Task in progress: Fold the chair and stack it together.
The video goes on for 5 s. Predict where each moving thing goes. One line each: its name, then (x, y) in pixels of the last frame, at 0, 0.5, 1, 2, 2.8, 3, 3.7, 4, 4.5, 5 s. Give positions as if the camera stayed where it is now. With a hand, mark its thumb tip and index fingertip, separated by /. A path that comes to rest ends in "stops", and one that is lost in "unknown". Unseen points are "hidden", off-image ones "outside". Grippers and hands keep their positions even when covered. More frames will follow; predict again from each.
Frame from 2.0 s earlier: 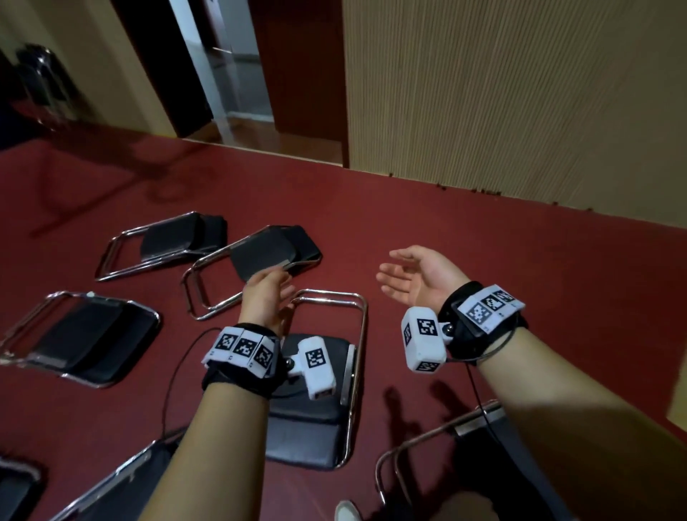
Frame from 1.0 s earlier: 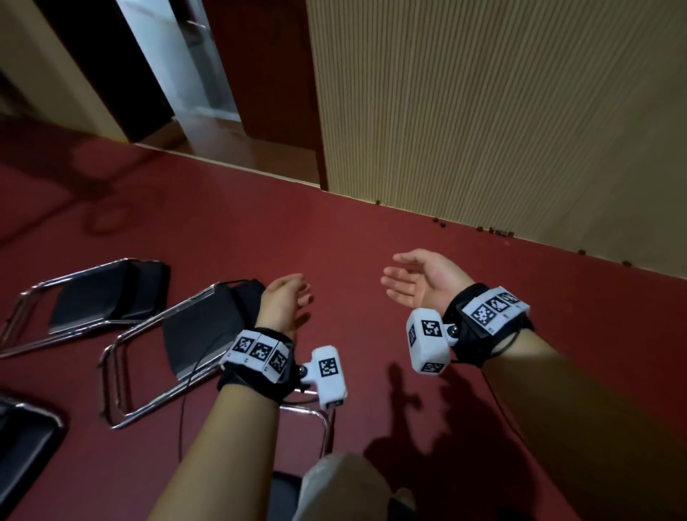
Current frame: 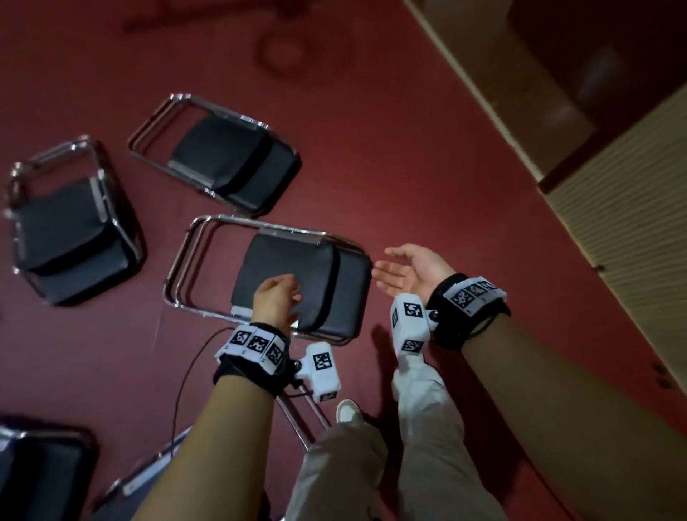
black folding chair with chrome frame: (274, 273) (274, 273) (274, 273) (275, 277) (258, 283) (255, 278) (259, 280) (272, 283) (294, 275) (304, 232)
left hand: (294, 282)/(296, 281) (313, 315)/(313, 313) (320, 338)/(314, 342) (340, 341)/(346, 341) (285, 366)/(284, 364) (281, 368)/(281, 366) (283, 350)/(271, 363) (290, 350)/(283, 365) (299, 335)/(294, 358) (284, 260)/(293, 287)
right hand: (386, 255)/(384, 256) (359, 279)/(359, 280) (350, 303)/(348, 304) (369, 316)/(368, 318) unknown

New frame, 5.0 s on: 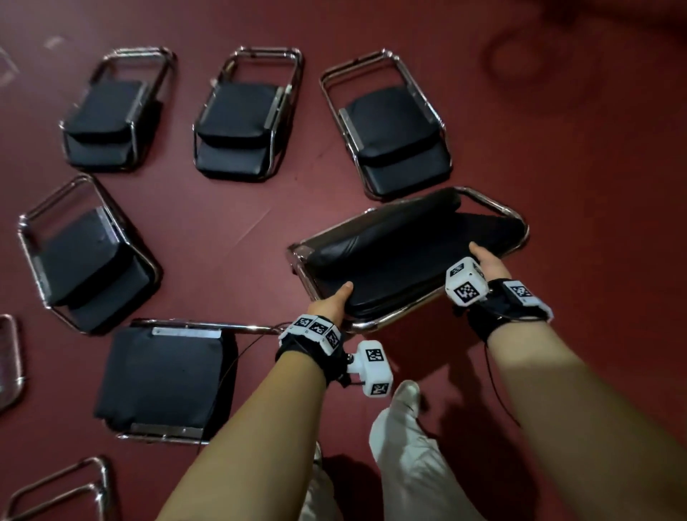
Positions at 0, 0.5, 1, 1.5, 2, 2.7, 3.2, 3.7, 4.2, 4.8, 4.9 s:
black folding chair with chrome frame: (399, 252) (403, 190) (391, 135) (430, 120) (440, 97) (417, 80) (404, 92) (397, 116) (445, 191) outside outside
left hand: (359, 280)/(350, 304) (361, 223)/(361, 249) (348, 188)/(344, 210) (379, 65)/(383, 69) outside (456, 14)/(477, 10) (437, 43)/(447, 34) (435, 71)/(438, 64) (498, 119)/(494, 103) outside outside
right hand: (472, 243)/(461, 254) (398, 202)/(392, 220) (391, 140)/(393, 161) (472, 82)/(479, 113) (500, 53)/(516, 67) (466, 106)/(504, 94) (469, 134)/(510, 173) (439, 180)/(479, 245) (489, 283)/(508, 324) outside outside

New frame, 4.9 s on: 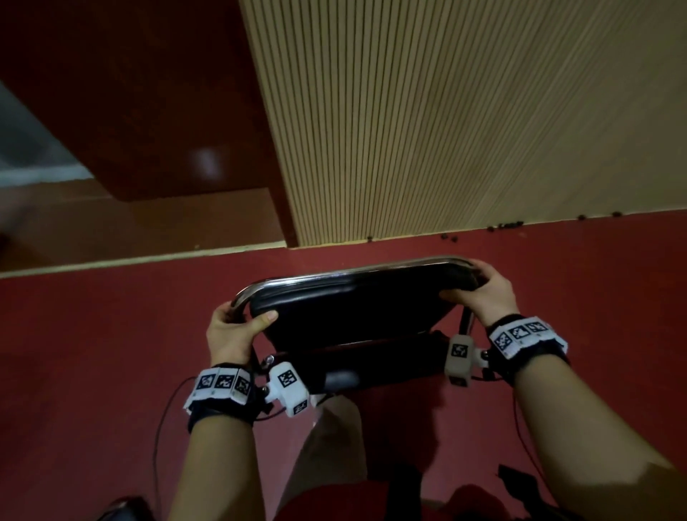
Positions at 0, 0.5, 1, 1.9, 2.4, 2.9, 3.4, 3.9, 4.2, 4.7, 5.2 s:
black folding chair with chrome frame: (360, 333) (371, 199) (376, 155) (346, 127) (345, 131) (347, 149) (345, 148) (347, 145) (355, 137) (355, 137) hidden
left hand: (274, 311)/(245, 299) (308, 166)/(282, 166) (318, 140)/(293, 143) (300, 114)/(284, 122) (299, 111)/(282, 120) (306, 160)/(307, 170) (310, 163)/(305, 169) (308, 159)/(307, 169) (293, 151)/(286, 156) (173, 232)/(169, 236) outside
right hand: (444, 291)/(462, 265) (440, 173)/(459, 161) (422, 140)/(431, 134) (386, 108)/(398, 106) (386, 107)/(402, 109) (392, 157)/(396, 166) (388, 156)/(390, 159) (386, 149)/(388, 159) (378, 132)/(378, 144) (260, 140)/(262, 147) (73, 451)/(78, 449)

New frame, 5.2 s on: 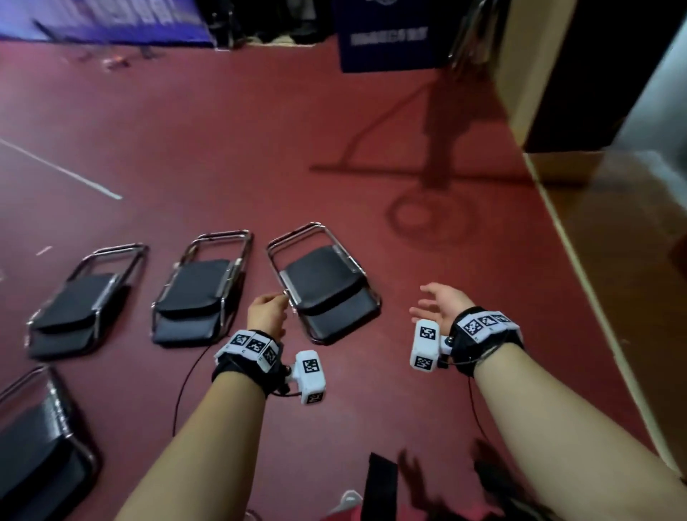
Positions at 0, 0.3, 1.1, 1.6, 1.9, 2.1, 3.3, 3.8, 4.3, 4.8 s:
black folding chair with chrome frame: (321, 281) (321, 281) (321, 281) (321, 281) (321, 281) (321, 281) (318, 276) (318, 275) (315, 271) (301, 268)
left hand: (284, 298)/(285, 296) (266, 277)/(267, 275) (247, 203)/(249, 201) (257, 181)/(257, 184) (266, 200)/(264, 201) (274, 221)/(275, 227) (296, 300)/(297, 313) (302, 305)/(300, 313) (296, 293)/(295, 302) (275, 276)/(275, 281)
right hand: (416, 291)/(416, 292) (372, 258)/(371, 259) (319, 189)/(317, 190) (311, 193)/(310, 193) (319, 216)/(320, 222) (321, 234)/(321, 238) (311, 309)/(310, 306) (310, 338)/(305, 336) (310, 330)/(307, 327) (311, 315)/(309, 320)

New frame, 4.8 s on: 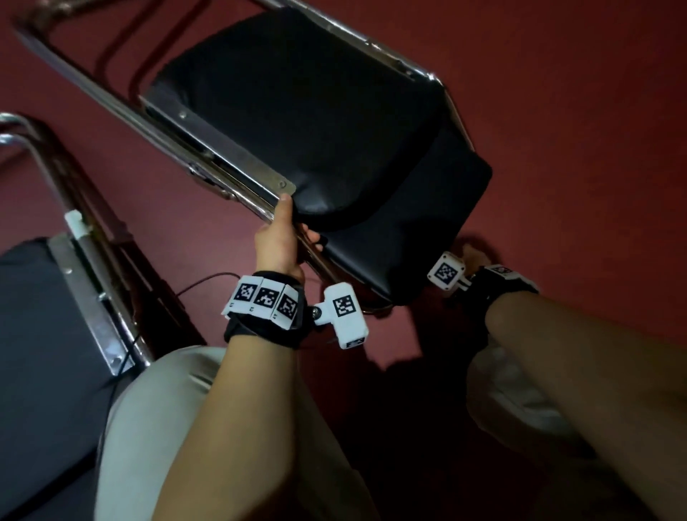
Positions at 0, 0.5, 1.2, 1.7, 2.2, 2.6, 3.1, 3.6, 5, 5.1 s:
black folding chair with chrome frame: (290, 134) (278, 129) (310, 122) (406, 66) outside outside hidden hidden hidden hidden
left hand: (288, 196)/(299, 213) (267, 198)/(277, 215) (282, 188)/(297, 206) (400, 51)/(444, 63) unknown
right hand: (465, 245)/(445, 256) (429, 266)/(422, 266) (513, 239)/(512, 234) unknown

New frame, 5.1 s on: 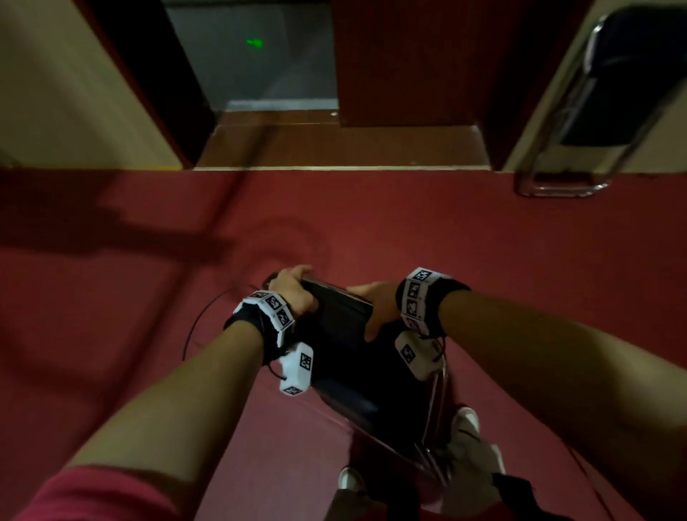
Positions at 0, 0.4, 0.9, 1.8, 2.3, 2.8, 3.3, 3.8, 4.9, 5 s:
black folding chair with chrome frame: (363, 371) (366, 376) (386, 371) (383, 371) (456, 342) (627, 235) outside outside outside outside
left hand: (313, 310)/(314, 271) (331, 334)/(340, 291) (351, 336)/(331, 306) (308, 338)/(285, 324) (387, 306)/(356, 290) (562, 192)/(525, 174) outside outside outside outside
right hand: (372, 340)/(350, 308) (382, 341)/(378, 301) (433, 327)/(461, 295) (464, 338)/(489, 318) (535, 312)/(551, 300) outside outside outside outside outside

